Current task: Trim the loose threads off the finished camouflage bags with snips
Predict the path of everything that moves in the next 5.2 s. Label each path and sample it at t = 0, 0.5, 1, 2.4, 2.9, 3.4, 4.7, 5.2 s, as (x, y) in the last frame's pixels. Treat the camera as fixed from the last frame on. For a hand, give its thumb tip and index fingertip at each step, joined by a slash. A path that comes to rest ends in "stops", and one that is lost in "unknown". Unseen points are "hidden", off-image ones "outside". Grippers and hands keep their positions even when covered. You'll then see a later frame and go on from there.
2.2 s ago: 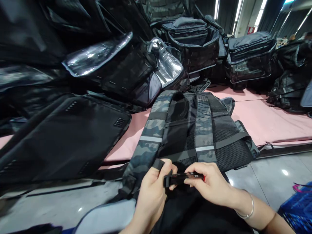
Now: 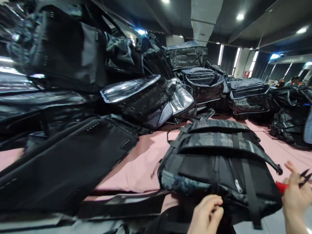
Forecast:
camouflage backpack: (219, 166) (222, 165) (222, 165) hidden hidden (194, 146) (195, 143) (189, 145)
red-handled thread snips: hidden (280, 222) (271, 190) (259, 173) (216, 155) (230, 150) (229, 152) (231, 158)
left hand: (217, 202)/(219, 201) (165, 168)/(165, 167) (144, 172)/(137, 175) unknown

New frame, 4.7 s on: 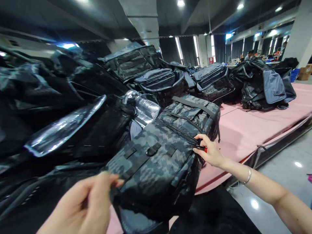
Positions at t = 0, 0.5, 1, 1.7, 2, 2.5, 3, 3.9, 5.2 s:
camouflage backpack: (162, 156) (162, 158) (151, 179) (131, 193) (132, 194) (132, 188) (131, 194) (131, 190) (131, 190)
red-handled thread snips: (201, 147) (204, 152) (203, 158) (191, 186) (185, 193) (179, 183) (186, 204) (186, 206) (186, 209)
right hand: (195, 150)/(195, 140) (196, 147)/(195, 138) (197, 154)/(195, 156) (179, 184)/(181, 187) (172, 193)/(178, 198) (174, 183)/(181, 190) (183, 208)/(180, 201) (184, 208)/(180, 207) (174, 221)/(179, 216)

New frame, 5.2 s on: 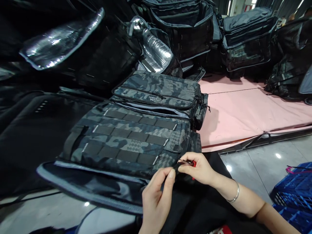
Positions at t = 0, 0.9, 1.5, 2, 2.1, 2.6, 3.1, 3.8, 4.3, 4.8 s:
red-handled thread snips: (188, 162) (183, 163) (184, 160) (191, 150) (190, 152) (188, 153) (188, 152) (190, 152) (188, 150) (192, 144)
left hand: (172, 174)/(174, 174) (166, 173)/(164, 165) (165, 171)/(171, 175) (176, 155)/(175, 156) (177, 154)/(174, 153) (177, 155)/(173, 152) (176, 154)/(174, 152) (177, 153)/(175, 151) (178, 154)/(176, 152) (177, 152)/(175, 154)
right hand: (177, 169)/(181, 166) (182, 164)/(179, 159) (186, 159)/(183, 159) (191, 152)/(189, 147) (190, 153)/(188, 148) (188, 155)/(187, 150) (187, 154)/(185, 150) (189, 153)/(187, 149) (187, 152)/(185, 149) (189, 147)/(190, 144)

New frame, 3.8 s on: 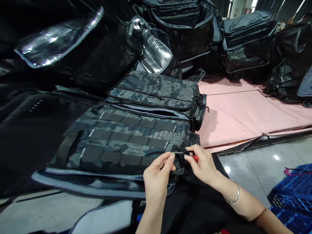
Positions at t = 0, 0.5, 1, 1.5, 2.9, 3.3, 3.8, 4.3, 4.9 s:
red-handled thread snips: (188, 154) (186, 152) (191, 146) (188, 154) (185, 152) (186, 153) (189, 148) (186, 153) (192, 148)
left hand: (175, 155)/(172, 153) (176, 156)/(174, 154) (175, 154)/(173, 156) (174, 156)/(172, 156) (173, 156)/(172, 154) (174, 156)/(172, 154) (172, 154)/(172, 158) (167, 156)/(168, 159) (159, 156)/(159, 156)
right hand: (187, 156)/(185, 151) (185, 154)/(183, 151) (187, 149)/(188, 146) (186, 155)/(185, 152) (184, 155)/(183, 152) (183, 155)/(182, 151) (185, 150)/(185, 146) (187, 155)/(185, 152) (191, 150)/(189, 146)

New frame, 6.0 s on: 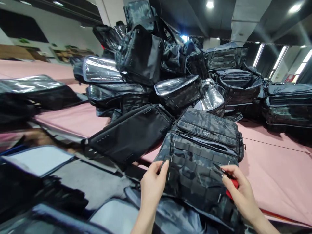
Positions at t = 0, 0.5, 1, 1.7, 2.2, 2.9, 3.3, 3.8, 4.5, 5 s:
camouflage backpack: (204, 159) (201, 165) (200, 164) stops
red-handled thread snips: (227, 177) (194, 161) (185, 186) (191, 200) (189, 185) (174, 183) (174, 183) (170, 181) (180, 180) (176, 182)
left hand: (169, 162)/(166, 164) (167, 201)/(168, 203) (163, 187)/(163, 200) (174, 200)/(174, 207) (161, 192)/(156, 190) (162, 192)/(160, 188) (162, 192)/(160, 188) (166, 191)/(166, 189) (160, 189)/(160, 196) (159, 191)/(159, 196)
right hand: (222, 177)/(219, 170) (187, 157)/(187, 155) (184, 191)/(182, 184) (177, 195)/(184, 200) (183, 187)/(184, 182) (175, 186)/(172, 183) (175, 185)/(173, 181) (170, 183)/(169, 181) (178, 183)/(178, 178) (176, 187)/(175, 183)

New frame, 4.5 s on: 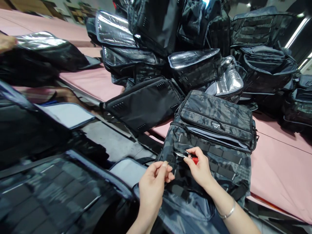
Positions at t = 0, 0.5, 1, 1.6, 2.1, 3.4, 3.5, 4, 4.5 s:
red-handled thread snips: (188, 157) (184, 158) (183, 159) (181, 161) (182, 161) (192, 157) (196, 158) (200, 161) (200, 160)
left hand: (170, 161)/(169, 166) (168, 162)/(167, 166) (165, 166)/(166, 169) (167, 167)/(164, 162) (166, 165)/(162, 159) (170, 164)/(170, 160) (172, 167)/(172, 161) (165, 181)/(173, 181) (162, 169)/(165, 177)
right hand: (186, 158)/(186, 154) (183, 161)/(183, 158) (183, 162)/(181, 159) (181, 163)/(179, 160) (182, 162)/(179, 158) (187, 158)/(188, 154) (191, 156)/(191, 153) (197, 154)/(197, 151) (196, 154)/(197, 152)

